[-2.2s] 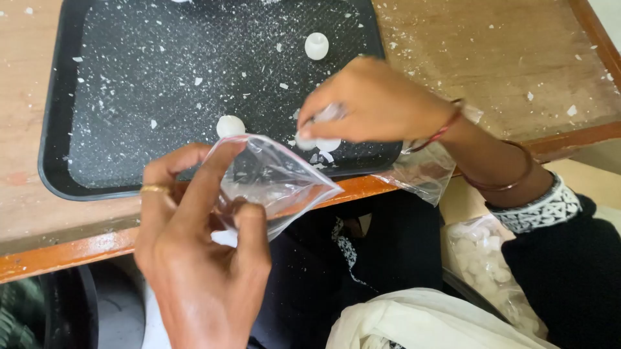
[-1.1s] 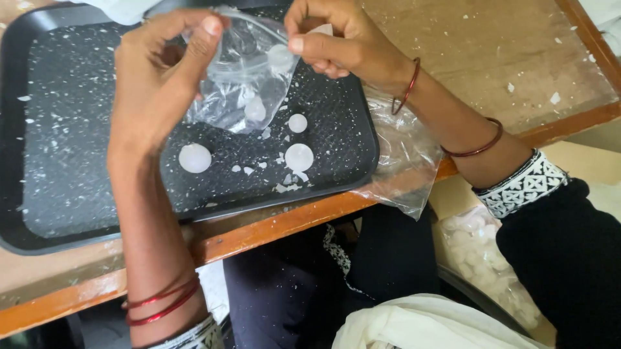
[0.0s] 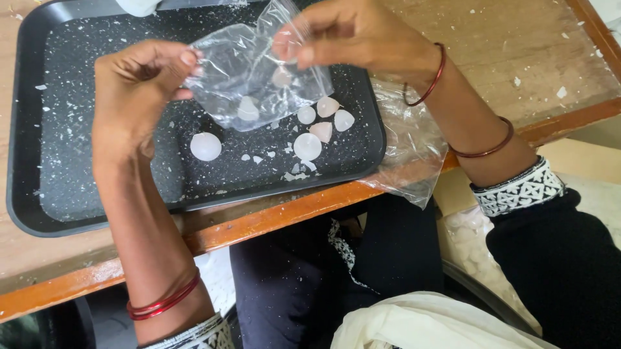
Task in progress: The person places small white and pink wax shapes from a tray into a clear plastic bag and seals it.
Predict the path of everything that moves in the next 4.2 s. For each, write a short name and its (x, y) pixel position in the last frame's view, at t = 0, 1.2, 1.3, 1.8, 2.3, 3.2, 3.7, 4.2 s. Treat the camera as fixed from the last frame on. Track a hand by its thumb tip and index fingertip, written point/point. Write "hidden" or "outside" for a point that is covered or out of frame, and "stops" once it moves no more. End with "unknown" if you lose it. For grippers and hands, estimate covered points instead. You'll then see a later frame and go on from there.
clear zip plastic bag: (257, 70) (274, 43) (278, 49) (264, 68) (245, 72) (260, 101) (267, 106) (256, 106)
white wax cone: (248, 110) (248, 62) (251, 72) (257, 110) (238, 115) (227, 144) (228, 142) (225, 139)
pink wax cone: (327, 106) (327, 106) (327, 106) (327, 106) (327, 106) (327, 106) (312, 43) (291, 116)
left hand: (192, 56)/(193, 54) (220, 69)/(220, 73) (236, 93)/(229, 82) (207, 69)/(216, 67) (163, 43)/(184, 71) (235, 80)/(248, 73) (239, 81)/(253, 75) (233, 75)/(254, 73)
right hand: (301, 50)/(280, 36) (360, 6)/(310, 8) (363, 1)/(307, 7) (318, 41)/(303, 44) (303, 37)/(297, 51) (318, 77)/(306, 65) (335, 58)/(329, 49) (279, 98)/(282, 54)

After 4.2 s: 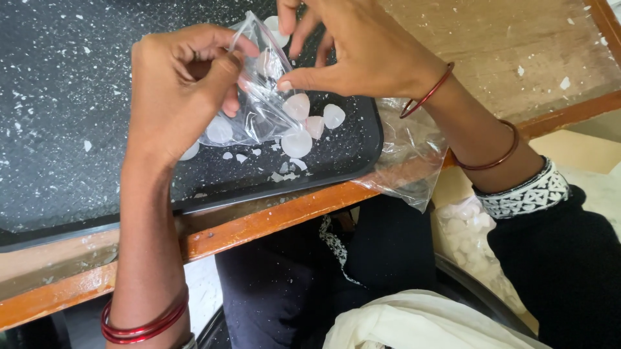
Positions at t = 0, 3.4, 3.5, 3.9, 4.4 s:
clear zip plastic bag: (254, 92) (206, 68) (157, 65) (222, 68) (248, 72)
white wax cone: (219, 129) (215, 126) (198, 116) (215, 126) (220, 128)
white wax cone: (333, 116) hidden (181, 72) (189, 80) (202, 91)
pink wax cone: (296, 106) (210, 106) (191, 96) (200, 100) (218, 106)
pink wax cone: (269, 64) (269, 64) (269, 64) (273, 70) (326, 32)
left hand: (229, 56)/(253, 55) (116, 14)/(121, 42) (82, 2)/(102, 34) (165, 11)/(171, 31) (216, 15)/(222, 11)
right hand: (281, 85)/(285, 34) (318, 13)/(317, 29) (313, 16)/(311, 28) (283, 80)/(265, 65) (299, 76)/(303, 53)

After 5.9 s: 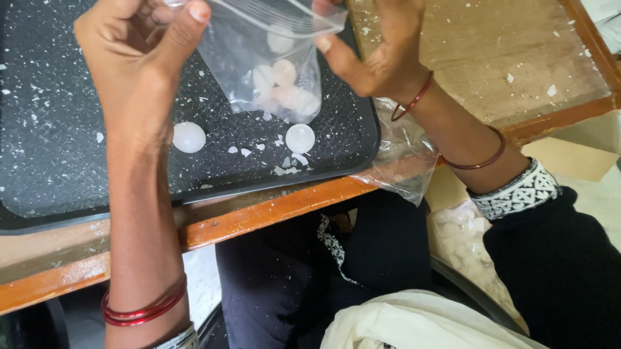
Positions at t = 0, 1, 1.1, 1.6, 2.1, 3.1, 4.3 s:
clear zip plastic bag: (272, 56) (292, 203) (286, 202) (264, 216) (253, 222) (259, 222) (264, 219)
white wax cone: (264, 80) (232, 186) (226, 188) (208, 206) (197, 213) (202, 213) (205, 212)
white wax cone: (306, 102) (284, 142) (276, 142) (250, 162) (236, 173) (240, 172) (245, 170)
pink wax cone: (270, 100) (250, 171) (242, 173) (219, 192) (208, 201) (213, 200) (216, 199)
pink wax cone: (288, 97) (271, 162) (263, 163) (237, 184) (225, 194) (236, 204) (240, 202)
pink wax cone: (283, 73) (260, 157) (253, 158) (231, 177) (221, 188) (226, 188) (230, 186)
left hand: (202, 4)/outside (264, 272)/(254, 263) (268, 278)/(260, 269) (277, 285)/(266, 288) (277, 285)/(265, 292) (281, 295)/(270, 291) (286, 283)/(276, 283)
right hand: (331, 36)/(328, 14) (356, 165)/(355, 163) (368, 167)/(370, 171) (292, 288)/(292, 283) (271, 276)/(278, 283) (289, 280)/(304, 280) (299, 262)/(306, 271)

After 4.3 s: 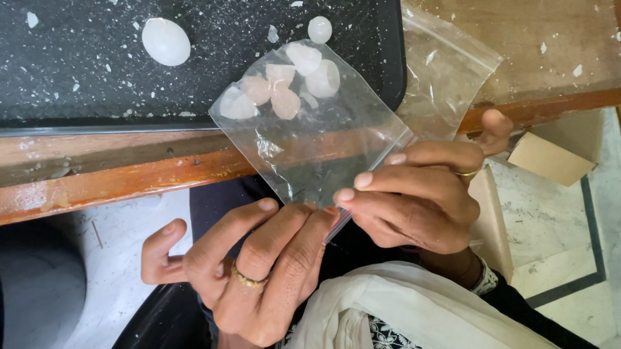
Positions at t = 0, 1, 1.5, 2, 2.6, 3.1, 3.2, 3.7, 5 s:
clear zip plastic bag: (310, 131) (310, 129) (317, 126) (315, 121) (314, 115) (311, 114) (312, 114) (304, 121) (299, 126)
white wax cone: (304, 58) (303, 61) (309, 59) (315, 59) (318, 57) (317, 55) (319, 58) (313, 62) (310, 64)
pink wax cone: (255, 90) (254, 91) (259, 89) (264, 87) (267, 82) (265, 80) (266, 81) (260, 83) (255, 82)
pink wax cone: (279, 76) (279, 77) (284, 75) (289, 74) (293, 71) (291, 69) (293, 70) (287, 73) (283, 73)
left hand: (329, 211)/(322, 208) (319, 219)/(328, 200) (325, 206)/(327, 194) (332, 183)/(333, 173) (345, 161)/(343, 152) (342, 167)/(341, 160) (344, 169)/(341, 160) (336, 176)/(332, 165) (335, 178)/(336, 166)
right hand: (337, 193)/(349, 203) (359, 198)/(351, 180) (360, 165)/(370, 155) (355, 159)/(366, 159) (355, 149)/(364, 154) (353, 149)/(362, 156) (353, 152)/(362, 160) (361, 151)/(376, 151) (342, 161)/(359, 164)

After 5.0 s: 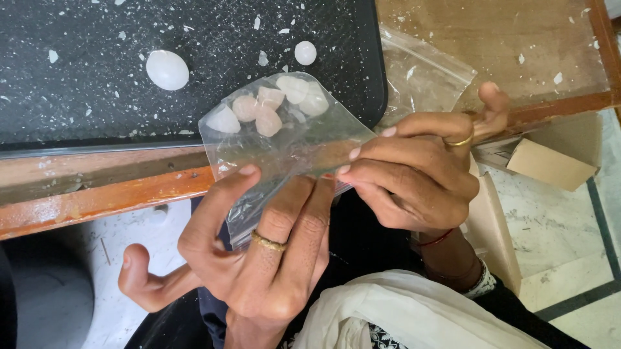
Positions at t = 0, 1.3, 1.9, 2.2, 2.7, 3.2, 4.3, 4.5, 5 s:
clear zip plastic bag: (286, 143) (311, 137) (305, 129) (303, 137) (303, 138) (316, 110) (271, 73) (273, 83) (271, 85)
white wax cone: (223, 119) (237, 118) (234, 117) (235, 119) (245, 117) hidden (298, 173) (312, 181) (329, 169)
white wax cone: (293, 89) (297, 75) (291, 75) (294, 81) (305, 80) hidden (344, 78) (314, 100) (306, 131)
pink wax cone: (245, 108) (257, 104) (251, 104) (251, 107) (262, 106) hidden (317, 150) (323, 154) (344, 146)
pink wax cone: (268, 122) (282, 114) (276, 114) (278, 118) (285, 116) hidden (339, 122) (331, 128) (337, 123)
pink wax cone: (270, 98) (279, 90) (272, 89) (274, 94) (285, 93) hidden (301, 121) (300, 131) hidden
left hand: (321, 188)/(320, 178) (298, 208)/(290, 209) (309, 208)/(302, 204) (296, 216)/(300, 212) (305, 208)/(257, 176) (259, 117)/(268, 98) (298, 130)/(293, 88) (306, 133)/(300, 96) (271, 120)/(304, 82)
right hand: (329, 173)/(343, 175) (352, 176)/(361, 175) (309, 199)/(318, 199) (353, 156)/(354, 162) (385, 128)/(393, 121) (376, 128)/(405, 40) (383, 111)/(387, 35) (374, 106)/(400, 25) (382, 106)/(374, 71)

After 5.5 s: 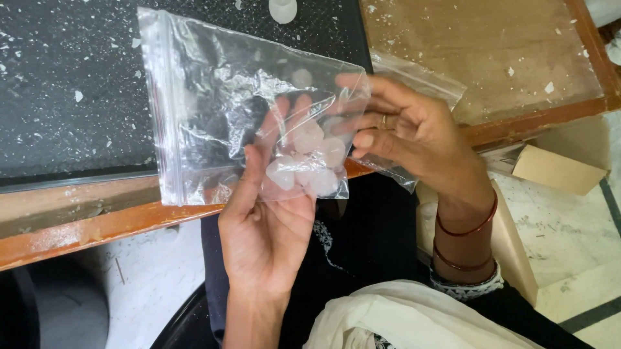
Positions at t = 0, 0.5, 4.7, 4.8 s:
clear zip plastic bag: (250, 114) (267, 106) (478, 194) (478, 194)
white wax cone: (322, 181) (308, 153) hidden hidden
white wax cone: (281, 173) (312, 109) hidden hidden
pink wax cone: (307, 170) (327, 140) hidden hidden
pink wax cone: (308, 138) (350, 118) hidden hidden
right hand: (358, 140)/(341, 83) (362, 122)/(348, 94) (484, 195)/(480, 179) (496, 175)/(493, 160)

